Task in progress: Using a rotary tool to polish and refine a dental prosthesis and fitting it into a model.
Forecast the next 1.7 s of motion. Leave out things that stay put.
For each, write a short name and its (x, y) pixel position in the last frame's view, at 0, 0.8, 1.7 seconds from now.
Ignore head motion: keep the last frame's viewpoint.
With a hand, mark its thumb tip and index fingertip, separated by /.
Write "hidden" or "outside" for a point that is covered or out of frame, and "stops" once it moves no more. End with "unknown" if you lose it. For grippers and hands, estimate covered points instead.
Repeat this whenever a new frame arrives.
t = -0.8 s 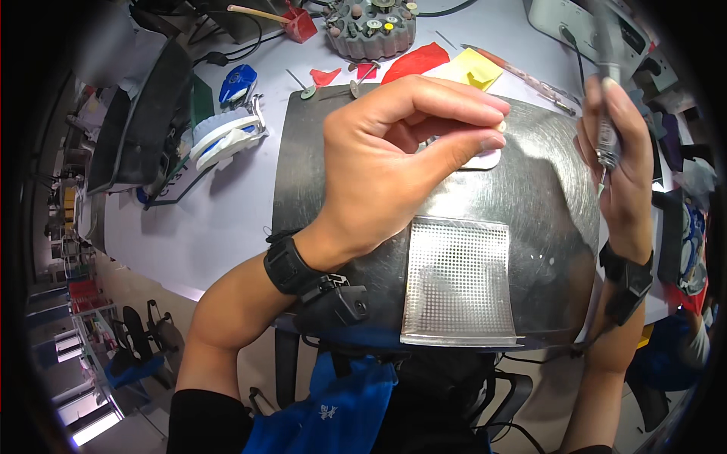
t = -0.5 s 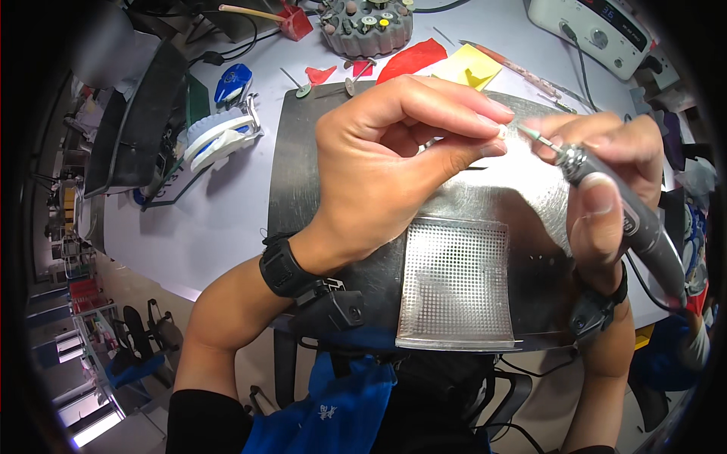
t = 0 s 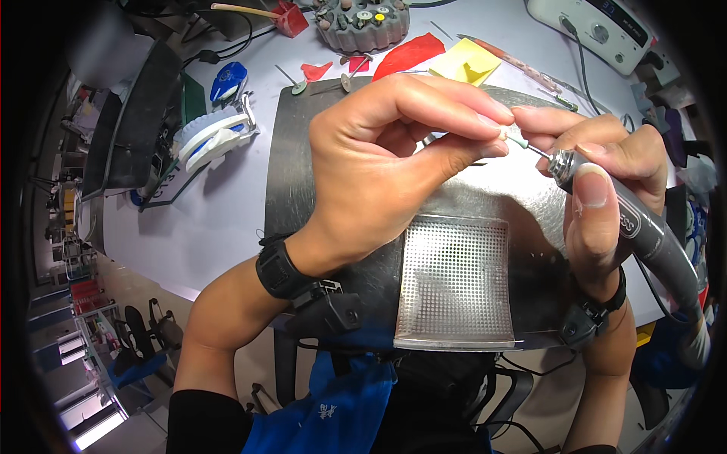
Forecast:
right hand: (595, 179)/(592, 148) (585, 176)/(588, 148) (581, 164)/(585, 146)

